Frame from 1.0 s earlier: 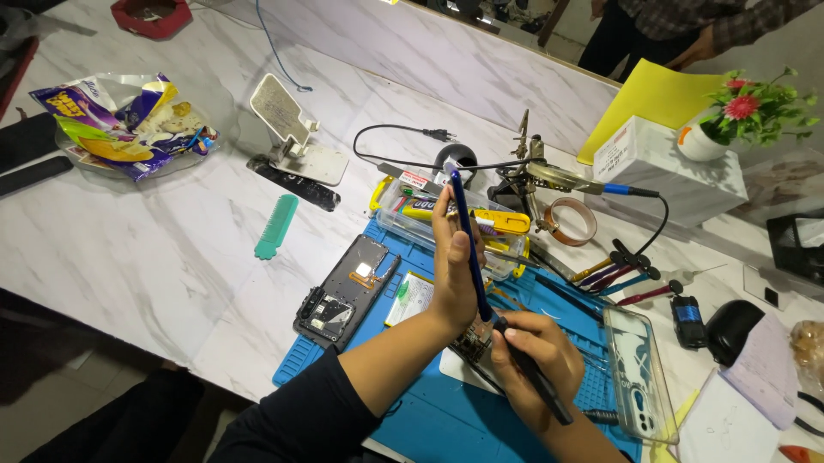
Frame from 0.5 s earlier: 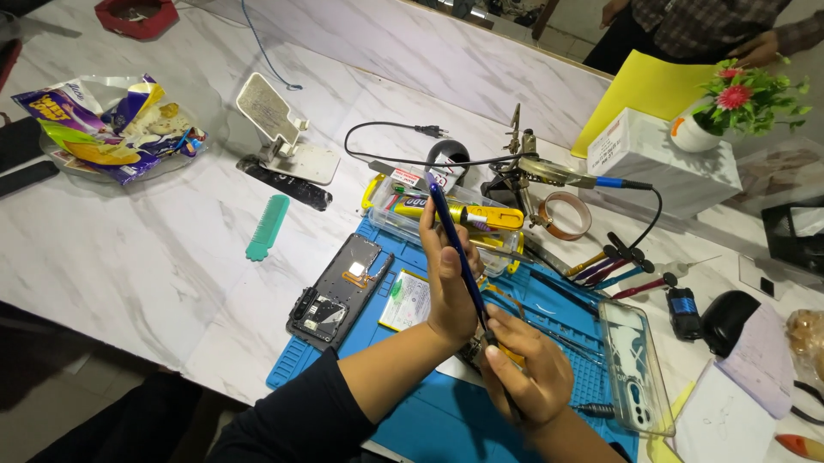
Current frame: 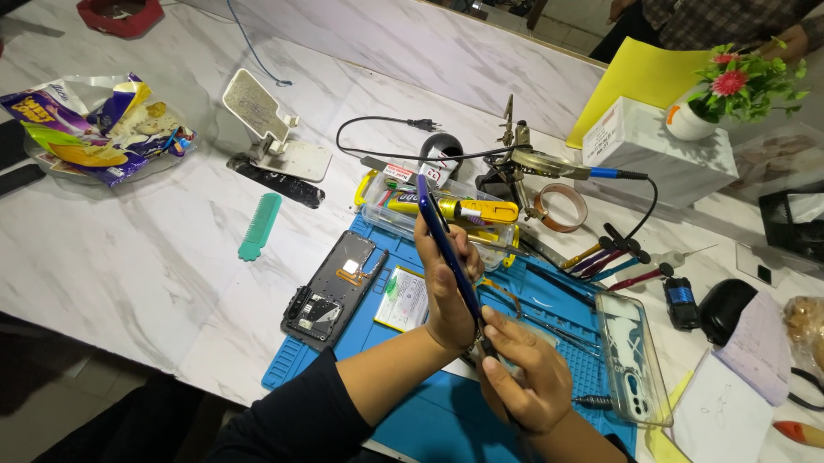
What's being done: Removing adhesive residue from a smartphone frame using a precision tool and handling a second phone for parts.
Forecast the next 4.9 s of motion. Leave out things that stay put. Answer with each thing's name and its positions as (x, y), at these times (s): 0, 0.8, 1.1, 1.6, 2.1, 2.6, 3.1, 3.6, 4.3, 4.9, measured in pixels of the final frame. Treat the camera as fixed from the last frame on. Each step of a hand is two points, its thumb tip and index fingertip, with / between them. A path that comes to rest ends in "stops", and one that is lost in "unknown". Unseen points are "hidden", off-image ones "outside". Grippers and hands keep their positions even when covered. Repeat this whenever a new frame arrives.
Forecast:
blue smartphone: (449, 255) (464, 263) (466, 264) (472, 255) (307, 196) (336, 200) (344, 201) (440, 230) (516, 276) (509, 269)
black precision tool: (503, 399) (512, 409) (514, 408) (571, 373) (456, 285) (430, 272) (404, 259) stops
flat pry tool with white label: (397, 171) (397, 171) (397, 171) (397, 171) (397, 171) (397, 171) (470, 226) (578, 308) (607, 354) (606, 381)
left hand: (441, 266)/(438, 205) (459, 284)/(455, 221) (460, 284)/(455, 221) (467, 281)/(451, 200) (274, 193)/(321, 187) (317, 191)/(304, 166) (329, 194)/(318, 162) (413, 218)/(465, 240) (519, 296)/(505, 238) (524, 291)/(492, 230)
right hand: (483, 358)/(488, 359) (496, 368)/(501, 340) (487, 360)/(500, 369) (529, 341)/(556, 339) (463, 305)/(463, 282) (410, 186)/(426, 176) (443, 183)/(432, 187) (516, 310)/(523, 296) (553, 331)/(569, 324) (553, 339)/(570, 336)

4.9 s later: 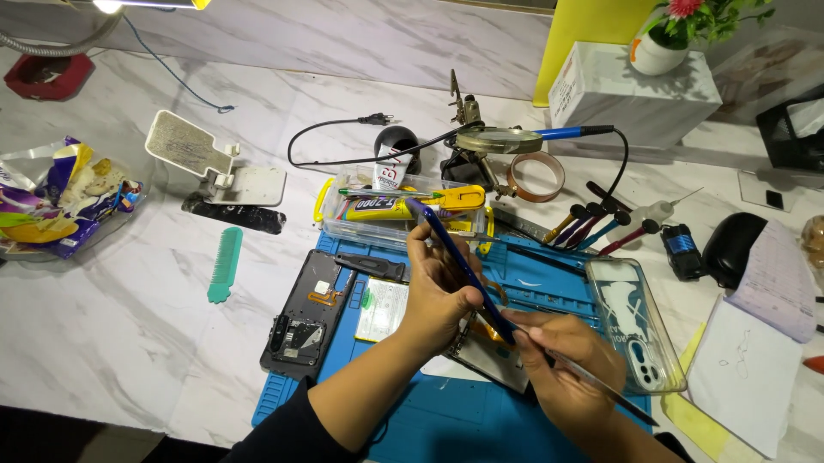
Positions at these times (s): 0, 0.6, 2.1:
blue smartphone: (461, 270) (463, 289) (452, 285)
flat pry tool with white label: (583, 373) (560, 407) (611, 397)
left hand: (474, 296)/(443, 228) (503, 340)/(454, 262) (443, 293)/(443, 230)
right hand: (516, 339)/(531, 335) (531, 368)/(534, 368) (542, 366)/(558, 360)

